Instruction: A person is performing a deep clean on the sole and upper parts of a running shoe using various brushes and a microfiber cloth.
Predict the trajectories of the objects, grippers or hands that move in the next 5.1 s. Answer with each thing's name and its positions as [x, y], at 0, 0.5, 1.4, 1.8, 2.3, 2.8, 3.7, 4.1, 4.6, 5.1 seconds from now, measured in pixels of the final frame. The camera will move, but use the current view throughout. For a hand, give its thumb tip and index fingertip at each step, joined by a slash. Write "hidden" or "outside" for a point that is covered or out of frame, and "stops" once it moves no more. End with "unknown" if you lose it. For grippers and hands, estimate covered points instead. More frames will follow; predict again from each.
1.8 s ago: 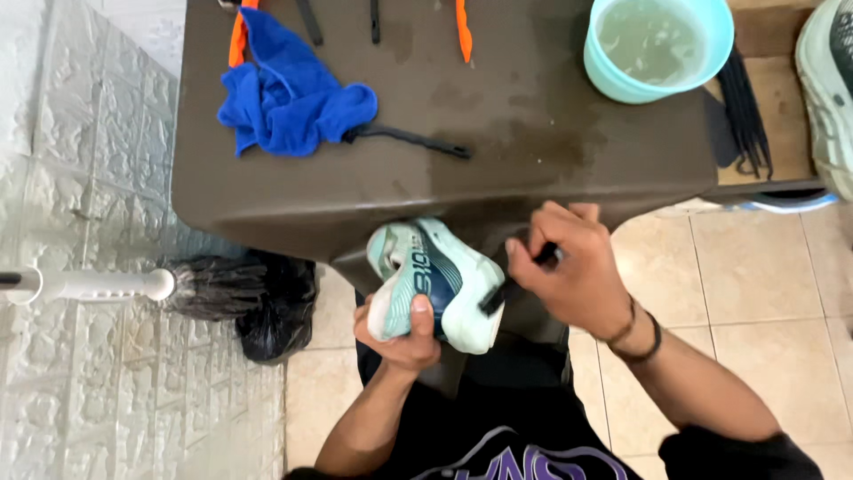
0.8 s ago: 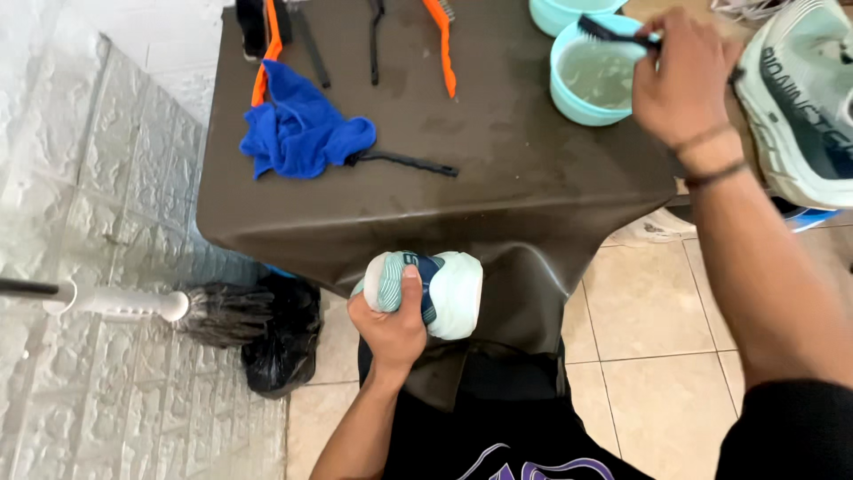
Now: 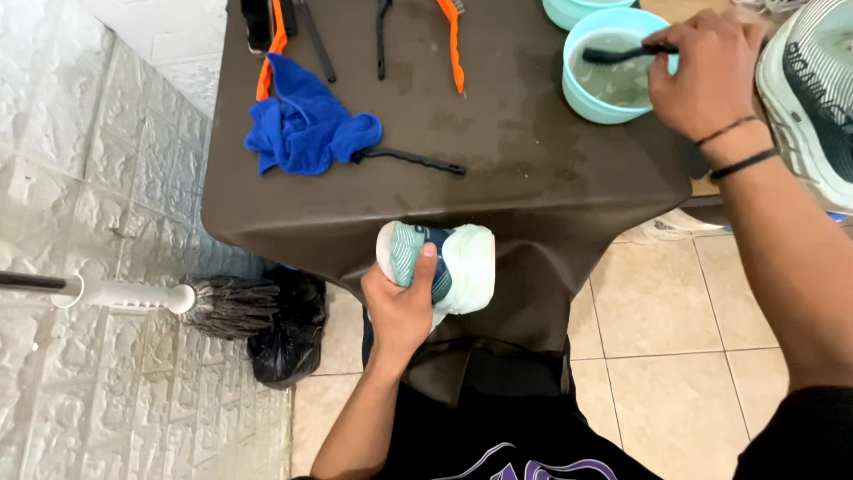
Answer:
mint green running shoe: [439, 269] [443, 286] [428, 285] [422, 279] [420, 288] [420, 285] [424, 281] [423, 280] [430, 283] [404, 270]
small black scrubbing brush: [642, 51] [581, 196] [525, 222] [518, 220] [521, 222] [509, 241] [517, 243] [518, 228] [498, 253] hidden
left hand: [429, 248]/[419, 286] [455, 256]/[435, 302] [456, 278]/[442, 312] [459, 283]/[440, 309] [451, 276]/[435, 308] [445, 272]/[428, 311] [424, 257]/[419, 295] [406, 249]/[406, 288] [416, 255]/[413, 290] [377, 263]/[374, 229]
right hand: [665, 51]/[650, 38] [548, 187]/[583, 197] [499, 215]/[534, 221] [485, 235]/[517, 237] [488, 225]/[513, 234] [483, 230]/[514, 240] [487, 225]/[525, 234] [476, 233]/[508, 241] [469, 223]/[503, 235] outside/[671, 6]

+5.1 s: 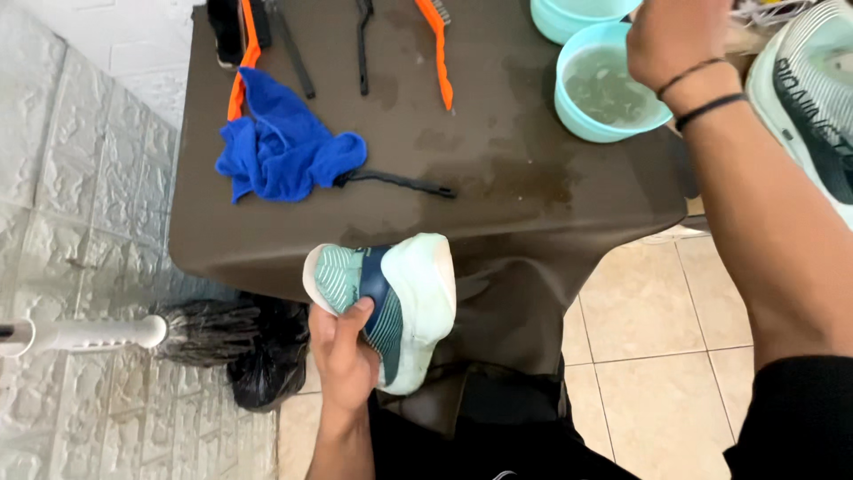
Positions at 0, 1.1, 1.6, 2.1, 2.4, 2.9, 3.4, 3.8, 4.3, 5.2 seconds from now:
mint green running shoe: [392, 304] [416, 318] [406, 329] [397, 323] [397, 320] [405, 321] [404, 315] [410, 307] [417, 302] [416, 287]
small black scrubbing brush: hidden [539, 207] [496, 258] [502, 252] [515, 223] [511, 219] [505, 247] [523, 203] [636, 17] [645, 62]
left hand: [364, 298]/[359, 260] [440, 285]/[415, 250] [459, 297]/[449, 265] [444, 286]/[429, 259] [438, 281]/[422, 251] [443, 285]/[431, 276] [435, 277]/[420, 250] [428, 275]/[421, 268] [413, 269]/[409, 305] [402, 250]/[409, 279]
right hand: [652, 2]/[656, 19] [508, 199]/[551, 203] [469, 238]/[501, 242] [479, 235]/[511, 242] [483, 231]/[505, 238] [482, 221]/[503, 238] [476, 238]/[500, 252] [489, 212]/[514, 223] [670, 32]/[671, 18] [679, 73]/[661, 53]

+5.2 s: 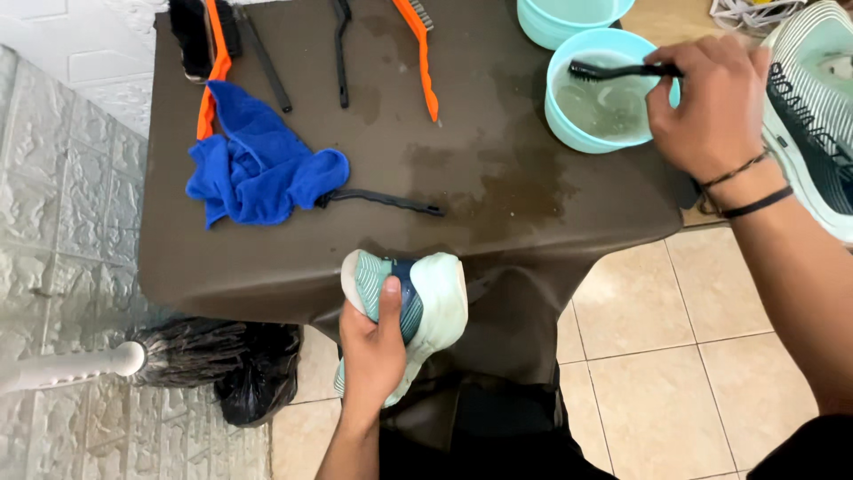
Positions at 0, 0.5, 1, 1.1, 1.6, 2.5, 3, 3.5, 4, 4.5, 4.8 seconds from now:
mint green running shoe: [407, 317] [413, 341] [418, 348] [421, 346] [418, 343] [419, 349] [423, 355] [422, 356] [371, 357] [340, 361] [334, 361]
small black scrubbing brush: [637, 71] [602, 128] [521, 236] [517, 255] [516, 253] [499, 282] [494, 284] [511, 254] [443, 144] [435, 161] [435, 161]
blue microfiber cloth: [259, 165] [259, 165] [259, 165] [259, 165] [259, 165] [259, 165] [259, 165] [259, 165] [259, 165] [234, 161] [210, 139]
left hand: [390, 279]/[398, 308] [409, 294]/[407, 315] [415, 298]/[415, 322] [410, 295]/[405, 326] [397, 288]/[394, 318] [389, 282]/[403, 291] [389, 287]/[403, 290] [388, 288]/[406, 292] [324, 294]/[342, 301] [295, 314]/[317, 314] [290, 317]/[312, 312]
right hand: [672, 82]/[653, 61] [633, 134]/[623, 117] [492, 221]/[528, 232] [485, 242]/[520, 251] [484, 245]/[515, 255] [473, 244]/[507, 263] [474, 251]/[509, 262] [476, 238]/[511, 252] [461, 157]/[449, 144] [274, 190]/[256, 148] [265, 126]/[247, 100]

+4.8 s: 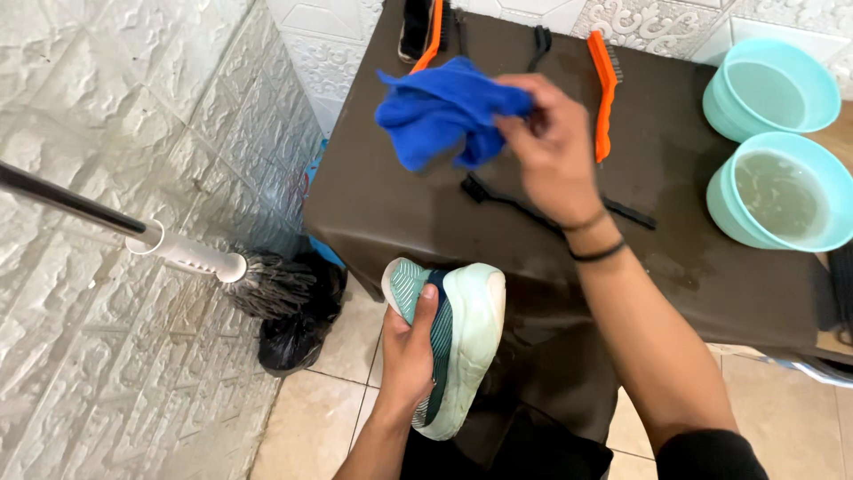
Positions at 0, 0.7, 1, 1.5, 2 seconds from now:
mint green running shoe: [450, 341] [514, 339] [523, 315] [489, 360] [480, 347]
blue microfiber cloth: [446, 113] [665, 311] [596, 331] [604, 328] [502, 283]
left hand: [429, 287]/[442, 291] [505, 299]/[505, 283] [554, 294]/[555, 284] [562, 351]/[544, 329] [490, 312]/[470, 274]
right hand: [494, 119]/[491, 93] [696, 324]/[677, 284] [559, 367]/[586, 353] [581, 290]/[585, 274] [529, 290]/[511, 249]

